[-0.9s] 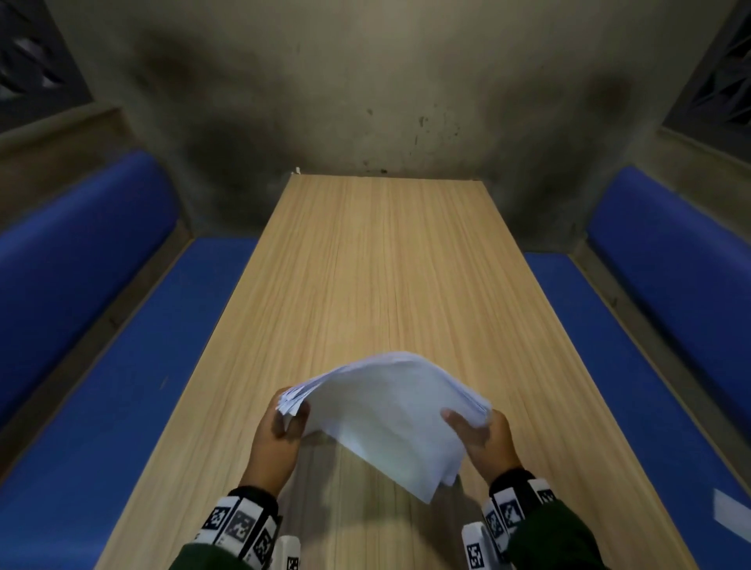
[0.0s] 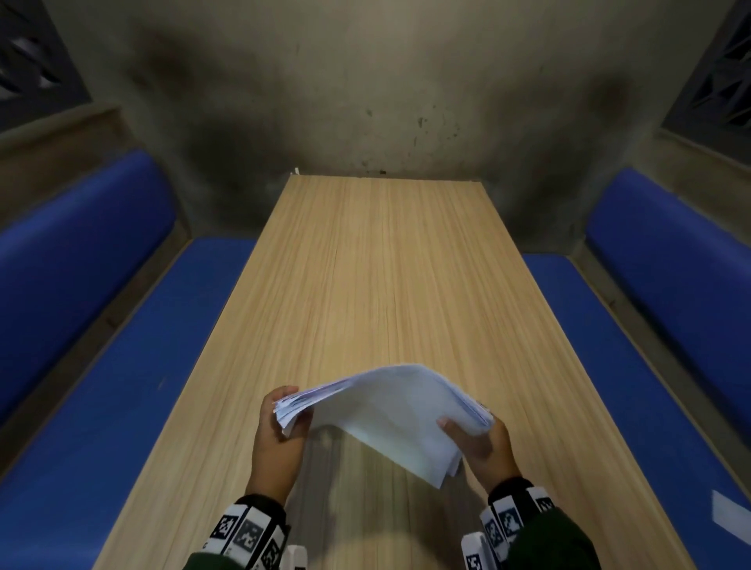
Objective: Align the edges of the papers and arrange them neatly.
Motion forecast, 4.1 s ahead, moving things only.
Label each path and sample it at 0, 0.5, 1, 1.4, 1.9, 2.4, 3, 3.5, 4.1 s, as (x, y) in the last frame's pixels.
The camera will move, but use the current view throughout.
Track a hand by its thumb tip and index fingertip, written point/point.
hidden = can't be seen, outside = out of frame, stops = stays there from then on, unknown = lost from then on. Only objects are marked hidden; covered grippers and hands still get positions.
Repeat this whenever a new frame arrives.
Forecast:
stack of white papers: (390, 413) (400, 404) (396, 404) (388, 403) (393, 402) (392, 404) (395, 397) (395, 389) (388, 459)
left hand: (310, 403)/(304, 389) (389, 377)/(388, 339) (332, 365)/(337, 360) (329, 385)/(331, 358) (329, 374)/(323, 320) (320, 381)/(297, 333) (330, 410)/(337, 384) (330, 435)/(340, 417) (332, 478)/(317, 472)
right hand: (446, 413)/(448, 419) (438, 367)/(419, 366) (448, 387)/(449, 362) (427, 403)/(426, 383) (458, 378)/(454, 335) (463, 393)/(473, 353) (446, 426)/(443, 389) (449, 442)/(451, 431) (449, 488)/(459, 474)

